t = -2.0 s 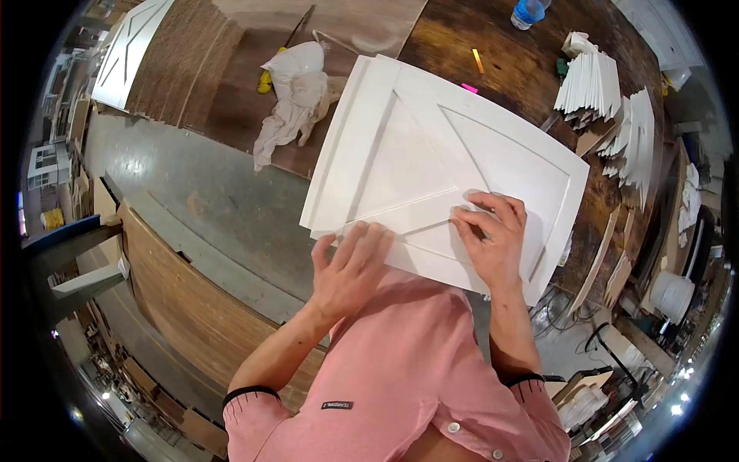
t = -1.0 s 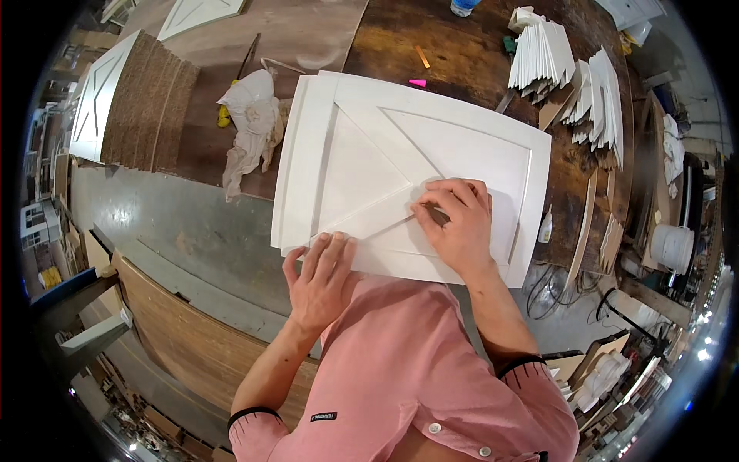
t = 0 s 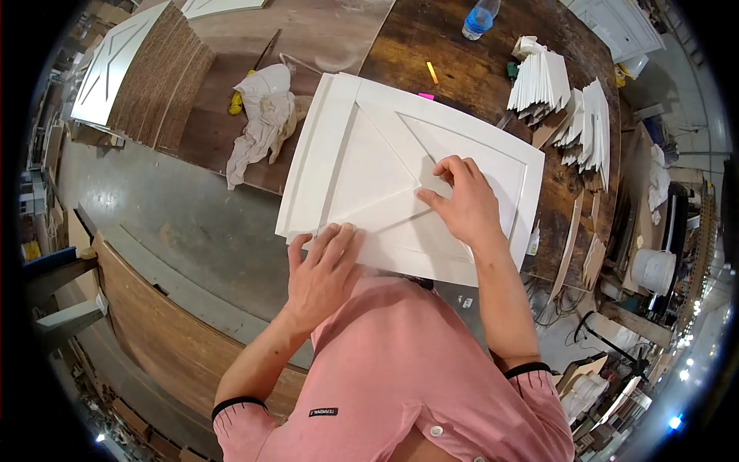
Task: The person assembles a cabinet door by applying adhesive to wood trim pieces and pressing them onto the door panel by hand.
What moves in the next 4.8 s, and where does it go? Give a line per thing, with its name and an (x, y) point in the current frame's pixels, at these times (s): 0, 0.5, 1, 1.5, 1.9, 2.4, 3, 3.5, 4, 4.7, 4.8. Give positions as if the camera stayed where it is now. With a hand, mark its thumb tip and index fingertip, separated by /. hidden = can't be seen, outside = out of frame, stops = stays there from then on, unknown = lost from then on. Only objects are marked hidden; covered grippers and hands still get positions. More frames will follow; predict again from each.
left hand: (358, 268)/(359, 233) (359, 265)/(361, 232) (359, 265)/(360, 231) (362, 272)/(363, 244) (363, 274)/(360, 249) (360, 271)/(358, 242) (346, 261)/(351, 229) (345, 259)/(346, 226) (359, 264)/(358, 235) (333, 257)/(333, 225) (331, 256)/(331, 226)
right hand: (424, 195)/(440, 175) (427, 194)/(441, 173) (431, 194)/(440, 173) (437, 206)/(448, 184) (436, 207)/(449, 184) (433, 203)/(444, 185) (421, 193)/(429, 174) (420, 193)/(430, 174) (430, 194)/(439, 179) stops

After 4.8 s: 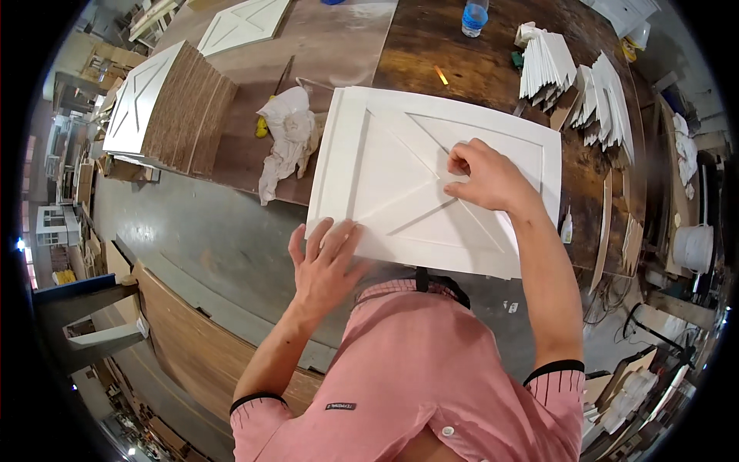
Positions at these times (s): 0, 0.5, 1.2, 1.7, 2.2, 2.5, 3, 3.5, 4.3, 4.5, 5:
stained white rag: (289, 152) (289, 152) (289, 152) (281, 165) (328, 175) (331, 172) (335, 168) (308, 146) (320, 142) stops
left hand: (362, 260)/(358, 229) (361, 260)/(358, 229) (330, 219)/(327, 200) (307, 150)/(306, 147) (392, 180)/(401, 165) (406, 186)/(424, 182) (396, 179)/(418, 180) (304, 152)/(292, 126) (315, 154)/(304, 130) (389, 208)/(385, 168) (395, 214)/(377, 150)

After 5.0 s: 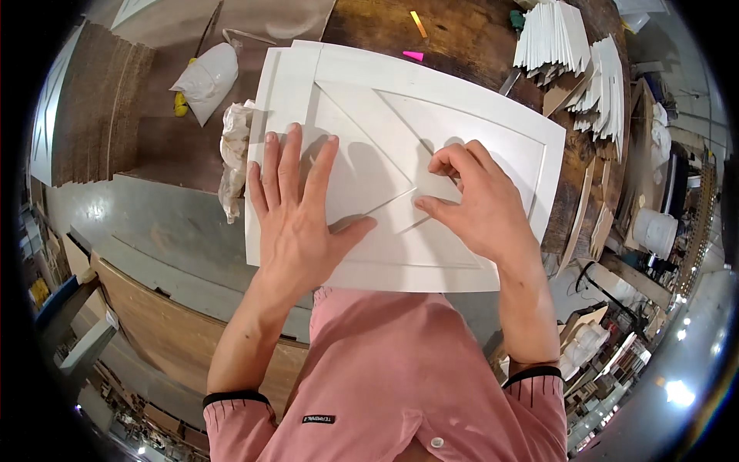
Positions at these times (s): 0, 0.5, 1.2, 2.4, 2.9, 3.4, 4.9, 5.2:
small white glue bottle: (545, 219) (545, 219) (537, 208) (552, 191) (500, 175) (496, 176) (575, 179) (555, 209)
left hand: (355, 220)/(330, 141) (356, 227)/(354, 179) (317, 271)/(319, 245) (304, 134)/(289, 91) (304, 125)/(291, 84) (304, 127)/(290, 86) (297, 130)/(288, 89) (283, 146)/(278, 100)
right hand: (426, 202)/(440, 173) (422, 206)/(437, 176) (545, 211)/(553, 209) (551, 189)/(544, 177) (503, 175)/(498, 165) (497, 175)/(495, 164) (583, 184)/(575, 176) (559, 212)/(552, 202)

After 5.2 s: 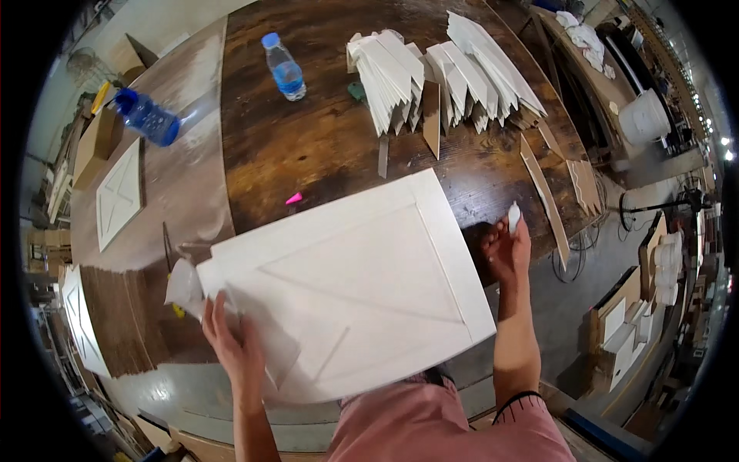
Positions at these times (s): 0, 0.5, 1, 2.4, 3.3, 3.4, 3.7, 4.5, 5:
small white glue bottle: (514, 217) (516, 241) (459, 210) (474, 201) (494, 231) stops
short pointed trim strip: (577, 187) (577, 187) (577, 187) (577, 187) (570, 184) (568, 183) (565, 182) (443, 308) (351, 212)
left hand: (243, 321)/(222, 295) (230, 338)/(208, 320) (243, 324)/(222, 298) (245, 316)/(222, 292) (230, 310)/(212, 288) (231, 310)/(212, 288) (235, 307)/(216, 285) (389, 316)/(425, 313) (362, 268)/(336, 229)
right hand: (519, 218)/(506, 214) (524, 242)/(515, 231) (459, 210)/(460, 197) (483, 194)/(482, 192) (570, 214)/(582, 212) (570, 212)/(582, 211) (569, 211)/(576, 210) (477, 313)/(478, 320) (459, 271)/(452, 272)

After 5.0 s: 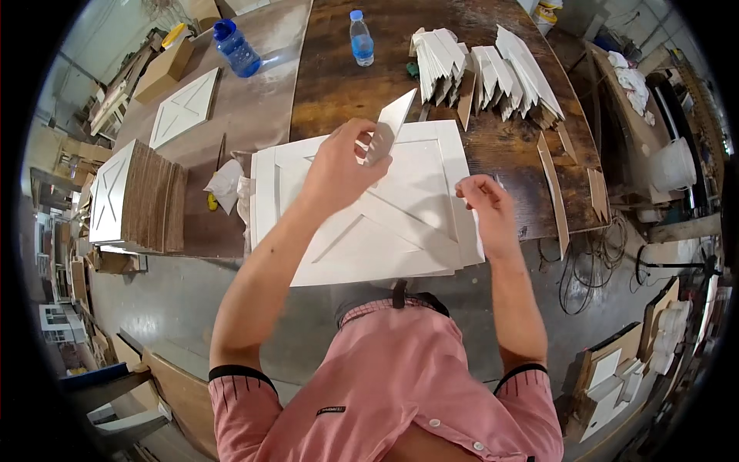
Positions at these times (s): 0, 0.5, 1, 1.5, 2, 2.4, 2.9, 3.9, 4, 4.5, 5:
short pointed trim strip: (390, 125) (415, 151) (413, 158) (420, 159) (418, 158) (418, 158) (416, 159) (416, 159) stops
left hand: (388, 163)/(377, 133) (400, 173)/(391, 149) (399, 177)/(389, 154) (396, 179)/(392, 158) stops
right hand: (461, 190)/(456, 191) (437, 201)/(439, 198) (439, 203)/(439, 198) (435, 173)/(441, 160) (433, 175)/(438, 161) (433, 174)/(438, 162) (432, 175)/(436, 164) (432, 176)/(437, 163) (432, 175)/(437, 164) (427, 177)/(432, 164) (415, 181)/(409, 166)

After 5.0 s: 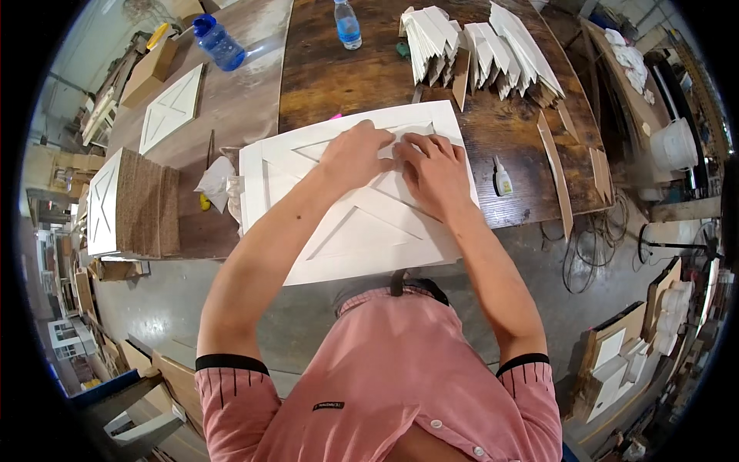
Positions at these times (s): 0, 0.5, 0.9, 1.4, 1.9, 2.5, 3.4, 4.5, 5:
short pointed trim strip: (404, 148) (395, 154) stops
left hand: (393, 164)/(387, 144) (357, 175)/(355, 120) (357, 181)/(357, 120) (356, 181)/(359, 121) (358, 183)/(360, 123) (355, 183)/(358, 123) (355, 184)/(359, 123) (350, 182)/(355, 120) (338, 178)/(349, 116)
right hand: (409, 167)/(402, 151) (410, 171)/(401, 152) (412, 171)/(402, 154) (412, 173)/(404, 154) (412, 174)/(410, 149) (410, 174)/(409, 148) (410, 173)/(408, 149) (403, 170)/(403, 149) (389, 171)/(395, 148)

